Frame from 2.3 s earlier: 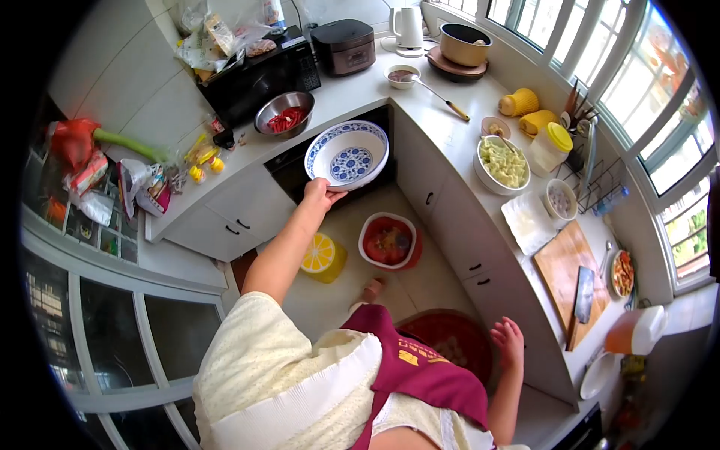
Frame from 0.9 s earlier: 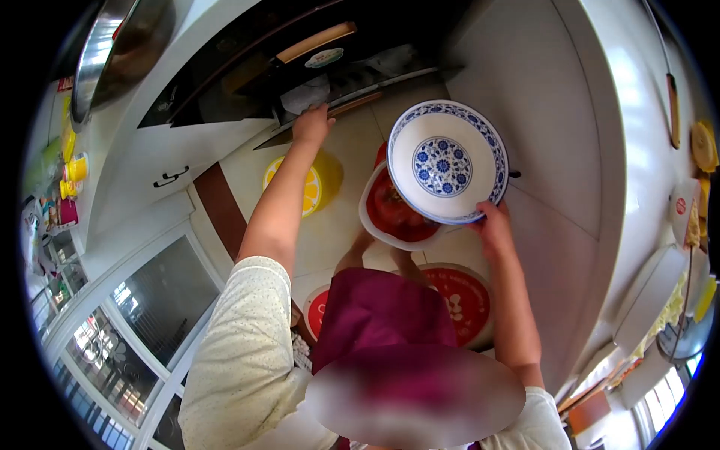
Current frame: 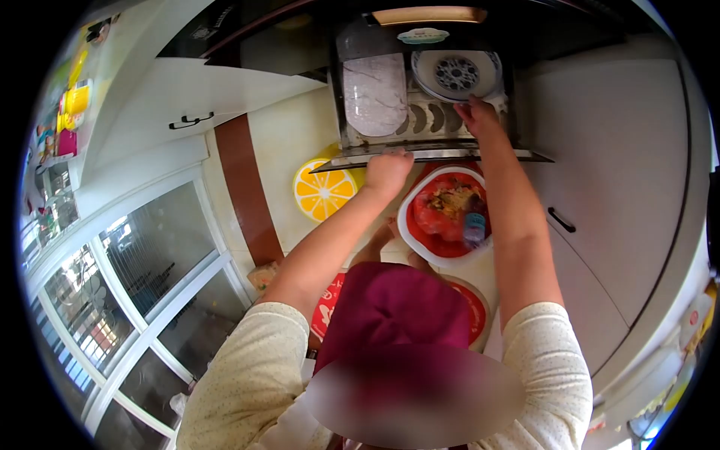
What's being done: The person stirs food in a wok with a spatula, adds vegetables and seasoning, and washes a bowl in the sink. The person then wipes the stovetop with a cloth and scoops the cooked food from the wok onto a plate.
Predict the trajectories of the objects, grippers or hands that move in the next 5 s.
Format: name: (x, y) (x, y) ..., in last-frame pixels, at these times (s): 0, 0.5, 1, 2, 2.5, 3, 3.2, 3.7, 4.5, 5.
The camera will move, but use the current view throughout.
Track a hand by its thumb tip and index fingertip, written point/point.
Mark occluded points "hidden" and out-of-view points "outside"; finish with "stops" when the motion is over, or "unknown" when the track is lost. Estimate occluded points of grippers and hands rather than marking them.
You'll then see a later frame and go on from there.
black dish drawer: (428, 148) (440, 96) (454, 113) hidden hidden hidden hidden hidden hidden hidden
left hand: (402, 163)/(403, 159) (407, 108)/(413, 92) (291, 324)/(299, 302) outside outside outside stops
right hand: (470, 92)/(463, 96) (513, 299)/(509, 290) (391, 410)/(393, 402) outside outside outside outside outside outside outside

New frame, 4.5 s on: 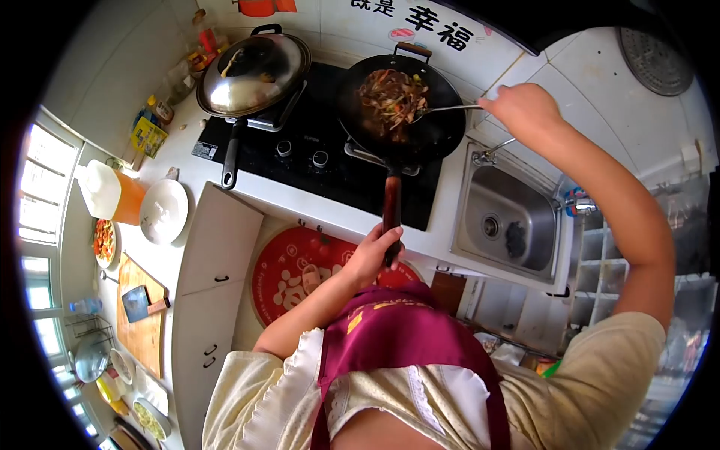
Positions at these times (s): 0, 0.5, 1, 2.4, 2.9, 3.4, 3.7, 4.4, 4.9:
long metal spatula: (448, 108) (457, 94) (439, 125) (440, 121) (502, 166) (487, 148) (463, 90) (457, 112) (426, 112)
white plate with floral print: (164, 211) (164, 211) (164, 211) (157, 144) (416, 64) (296, 103) (259, 170) (271, 188) (280, 195)
left hand: (398, 228)/(401, 228) (401, 228)/(400, 234) (396, 228)/(399, 227) (139, 188)/(140, 179) (367, 78)/(376, 49) (265, 137)/(266, 125) (225, 206)/(232, 194) (226, 220)/(242, 210) (239, 224)/(253, 211)
right hand: (500, 109)/(497, 110) (530, 113)/(513, 101) (483, 155)/(474, 140) (468, 147)/(456, 149) (528, 222)/(517, 210) (538, 137)/(522, 127) (516, 89)/(502, 78) (512, 106)/(501, 102) (477, 115)/(470, 108)

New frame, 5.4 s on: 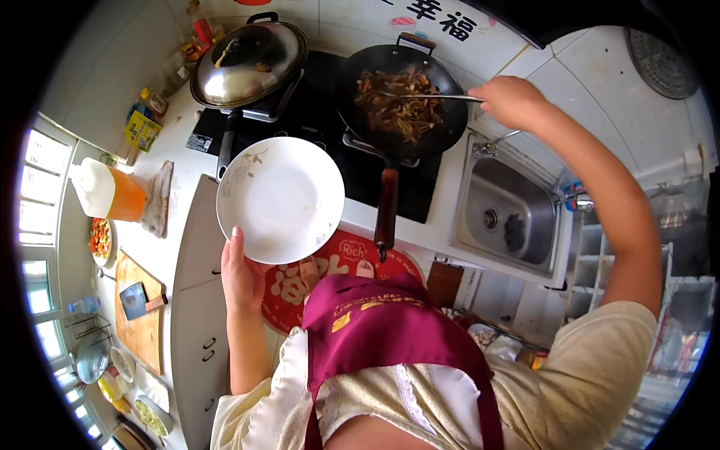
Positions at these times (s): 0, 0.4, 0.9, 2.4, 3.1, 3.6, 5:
long metal spatula: (433, 97) (460, 102) (436, 105) (441, 92) (433, 133) (494, 135) (462, 109)
white plate with floral print: (280, 200) (281, 203) (289, 201) (287, 206) (274, 208) (278, 207) (292, 221)
left hand: (236, 230)/(252, 216) (239, 232)/(255, 220) (244, 227)/(260, 216) (239, 231)/(257, 222) (232, 232)/(248, 223) (234, 230)/(251, 221) (250, 253)/(264, 237)
right hand: (490, 104)/(480, 93) (512, 91)/(496, 82) (484, 106)/(475, 97) (499, 101)/(493, 102) (502, 141)/(486, 128) (544, 164)/(531, 178) (506, 129)/(502, 122)

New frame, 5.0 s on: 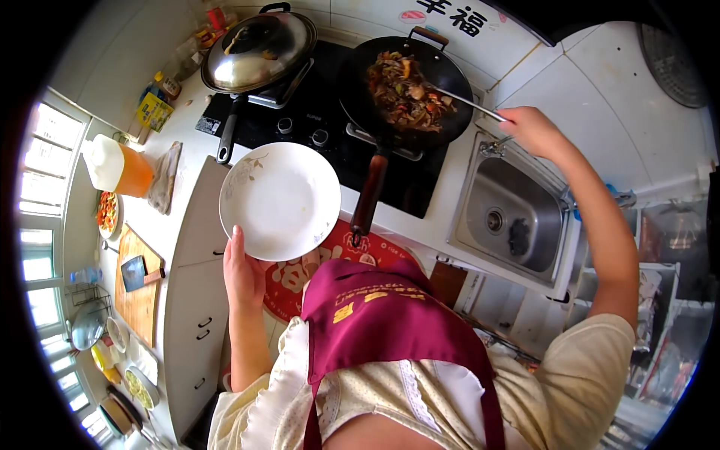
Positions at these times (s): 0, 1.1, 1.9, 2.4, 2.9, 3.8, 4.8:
long metal spatula: (464, 101) (455, 75) (494, 108) (487, 117) (464, 66) (475, 108) (467, 148)
right hand: (508, 123)/(505, 117) (520, 81)/(510, 75) (550, 139)/(538, 140) (556, 126)/(549, 117) (533, 73)/(526, 68) (537, 96)/(521, 85) (496, 191)/(494, 179)

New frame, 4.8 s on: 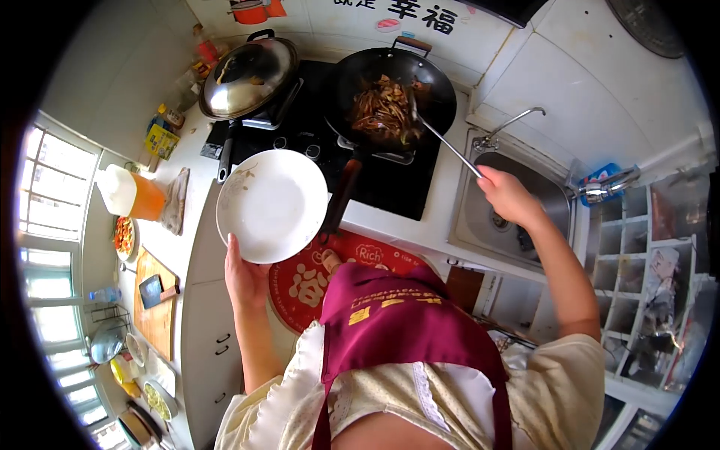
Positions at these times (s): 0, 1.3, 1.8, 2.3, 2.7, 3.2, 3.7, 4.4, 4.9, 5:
long metal spatula: (444, 142) (374, 127) (422, 142) (409, 121) (390, 106) (406, 80) (425, 75) (398, 69) (410, 102) (418, 99)
white plate with floral print: (271, 206) (181, 193) (188, 178) (194, 177) (214, 182) (233, 186) (247, 187) (238, 191) (232, 191) (229, 193)
left hand: (230, 235)/(246, 222) (151, 217)/(163, 208) (153, 196)/(168, 187) (159, 195)/(174, 187) (174, 201)/(189, 194) (190, 207)/(207, 197) (201, 208)/(219, 199) (197, 213)/(213, 205) (191, 211)/(207, 203) (188, 212)/(204, 204)
right hand: (479, 180)/(478, 170) (426, 129)/(426, 119) (446, 181)/(434, 186) (431, 148)/(431, 154) (417, 100)/(419, 96) (443, 82)/(443, 70) (460, 60)/(453, 62) (480, 60)/(439, 53) (452, 91)/(444, 88) (471, 93)/(465, 91)

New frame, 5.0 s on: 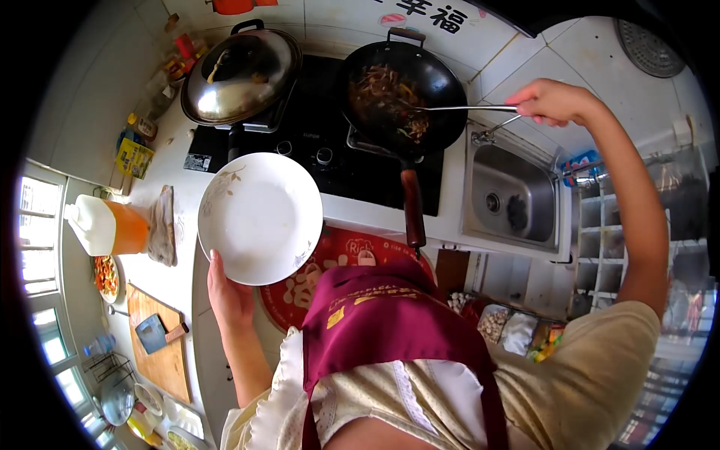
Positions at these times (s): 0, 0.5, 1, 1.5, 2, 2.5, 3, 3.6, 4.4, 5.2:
long metal spatula: (456, 108) (443, 103) (481, 190) (423, 135) (422, 135) (432, 144) (436, 152) stops
white plate with floral print: (260, 218) (259, 213) (256, 207) (239, 214) (227, 211) (216, 218) (191, 246) (155, 322) (171, 333) (214, 239)
grey dishcloth: (162, 225) (162, 225) (162, 225) (162, 225) (162, 225) (162, 225) (162, 225) (162, 225) (168, 188) (314, 192)
left hand: (212, 250)/(227, 235) (209, 247)/(224, 231) (204, 234)/(221, 220) (189, 243)/(205, 228) (178, 239)/(195, 224) (167, 243)/(183, 227) (146, 279)/(158, 259) (139, 358)/(144, 344) (157, 365)/(163, 353) (170, 260)/(184, 248)
right hand: (522, 116)/(510, 109) (470, 119)/(461, 116) (505, 232)/(498, 218) (454, 181)/(449, 166) (450, 176)/(447, 164) (454, 190)/(457, 187) (327, 166)/(319, 148) (284, 172)/(306, 162) (178, 186)/(171, 175) (329, 204)/(324, 182)

